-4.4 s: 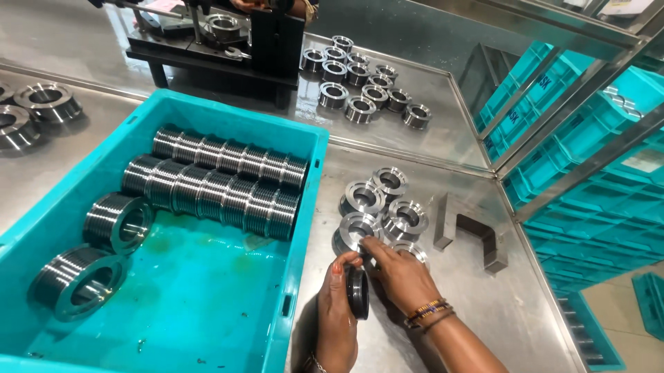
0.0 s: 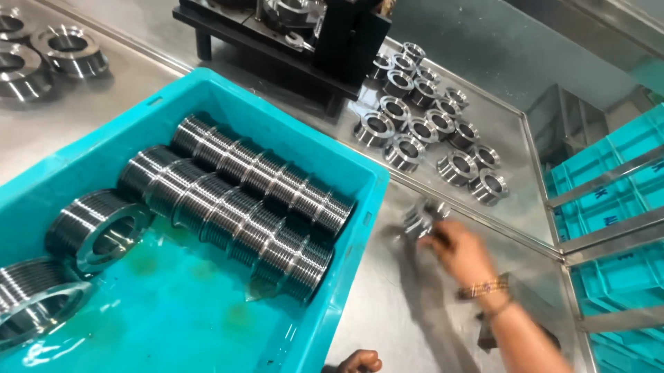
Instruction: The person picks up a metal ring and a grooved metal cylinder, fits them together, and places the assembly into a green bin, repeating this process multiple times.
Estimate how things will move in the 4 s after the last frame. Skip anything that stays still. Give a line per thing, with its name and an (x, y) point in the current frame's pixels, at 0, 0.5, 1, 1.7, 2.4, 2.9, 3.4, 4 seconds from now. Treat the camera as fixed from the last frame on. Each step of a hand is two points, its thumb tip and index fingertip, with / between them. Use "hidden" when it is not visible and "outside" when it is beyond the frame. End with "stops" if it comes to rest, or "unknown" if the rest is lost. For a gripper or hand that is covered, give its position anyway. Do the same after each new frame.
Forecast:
grooved steel ring: (308, 269) (308, 269) (308, 269) outside outside outside outside outside
grooved steel ring: (426, 220) (435, 154) (447, 160) stops
right hand: (421, 239)/(429, 229) (432, 167)/(441, 157) (361, 175)/(354, 154) outside outside outside outside outside

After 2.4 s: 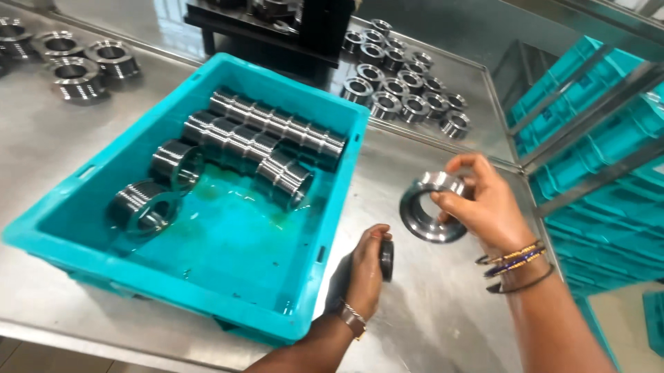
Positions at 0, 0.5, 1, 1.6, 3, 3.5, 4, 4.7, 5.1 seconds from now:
black round plug gauge: (386, 260) (382, 250) (377, 248) (392, 250) (391, 256) (384, 258) (385, 257) (382, 252) (387, 257)
grooved steel ring: (435, 207) (400, 246) (390, 253) (414, 259) (421, 257) (473, 248) (486, 221) (473, 243) (413, 191)
left hand: (373, 234)/(388, 229) (365, 229)/(382, 221) (365, 230)/(384, 224) (373, 227)/(392, 223) (369, 226)/(393, 225) (371, 231)/(380, 222) (370, 229)/(381, 221) (369, 227)/(378, 217) (375, 230)/(384, 221)
right hand: (436, 198)/(444, 171) (412, 257)/(425, 239) (392, 267)/(414, 231) (406, 278)/(421, 233) (424, 256)/(436, 224) (470, 256)/(487, 240) (475, 231)/(483, 223) (461, 252)/(469, 251) (418, 189)/(415, 178)

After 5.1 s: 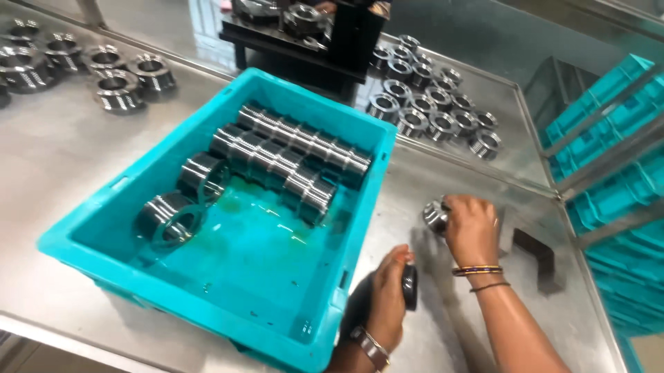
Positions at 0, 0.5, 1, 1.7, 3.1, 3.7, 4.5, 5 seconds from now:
black round plug gauge: (410, 287) (410, 291) (407, 289) (406, 278) (428, 282) (441, 285) (413, 284) (413, 282)
grooved steel ring: (439, 216) (452, 197) stops
grooved steel ring: (316, 199) (313, 208) (440, 198) (425, 284) (437, 290) (444, 296) (508, 272) (524, 248)
left hand: (398, 257)/(408, 248) (396, 260)/(416, 256) (394, 258)/(411, 253) (391, 251)/(414, 246) (418, 262)/(430, 245) (447, 277)/(441, 243) (398, 251)/(412, 249) (397, 250)/(413, 248)
right hand: (446, 216)/(442, 203) (310, 196)/(288, 185) (450, 190)/(460, 165) (425, 308)/(445, 273) (431, 298)/(440, 266) (451, 289)/(444, 270) (499, 284)/(514, 271) (503, 258)/(517, 248)

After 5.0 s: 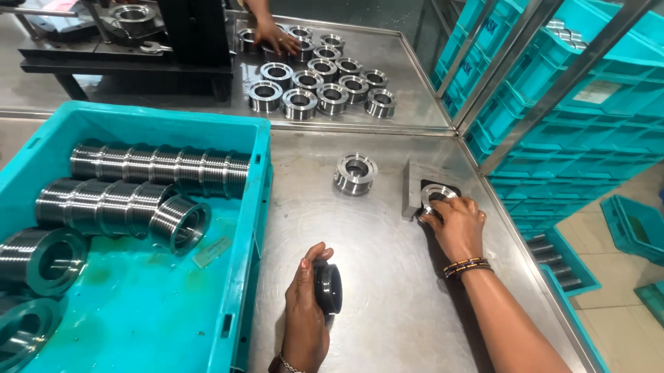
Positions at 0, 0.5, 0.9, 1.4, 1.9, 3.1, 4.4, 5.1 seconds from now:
grooved steel ring: (439, 202) (435, 224) (344, 219) (326, 191) stops
grooved steel ring: (179, 224) (179, 224) (179, 224) (174, 232) (214, 179) (340, 284) (362, 287) (380, 269)
left hand: (301, 262)/(323, 248) (298, 264)/(318, 247) (299, 265)/(320, 247) (308, 267)/(330, 253) (305, 264)/(328, 251) (298, 266)/(323, 247) (317, 281)/(336, 243) (302, 258)/(321, 242)
right hand: (422, 219)/(432, 206) (422, 242)/(433, 242) (347, 239)/(345, 225) (201, 246)/(137, 218) (229, 180)/(224, 154) (336, 308)/(344, 256) (362, 275)/(350, 260) (369, 293)/(373, 244)

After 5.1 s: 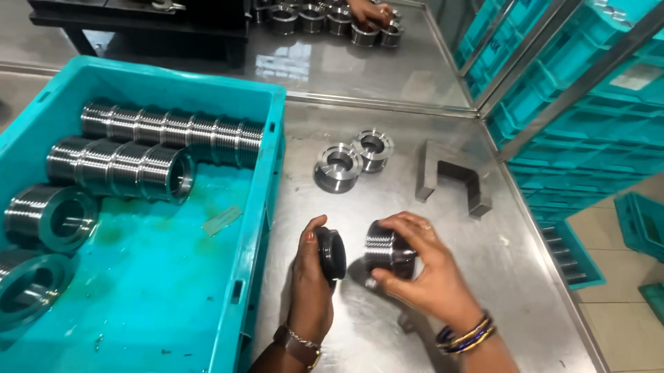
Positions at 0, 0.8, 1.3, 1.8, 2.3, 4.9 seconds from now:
grooved steel ring: (338, 167) (338, 167) (338, 167) (338, 167) (331, 171) (277, 46)
grooved steel ring: (389, 251) (448, 194) (450, 187) (392, 211) (354, 58) (354, 58)
right hand: (377, 275)/(384, 225) (440, 210)/(447, 195) (438, 204)/(448, 196) (378, 237)/(386, 224) (346, 201)/(330, 168) (308, 52)/(306, 38)

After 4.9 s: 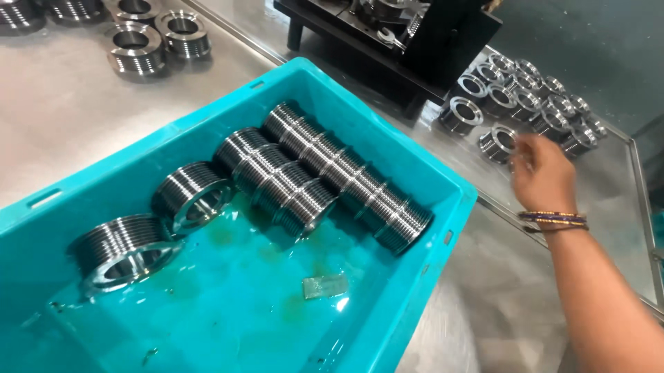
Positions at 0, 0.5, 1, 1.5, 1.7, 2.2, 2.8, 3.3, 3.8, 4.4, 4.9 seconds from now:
grooved steel ring: (308, 207) (295, 228) outside outside outside outside outside outside outside outside outside
right hand: (506, 160)/(513, 145) (305, 227)/(273, 196) outside outside outside outside outside outside outside outside (380, 284)/(379, 251)

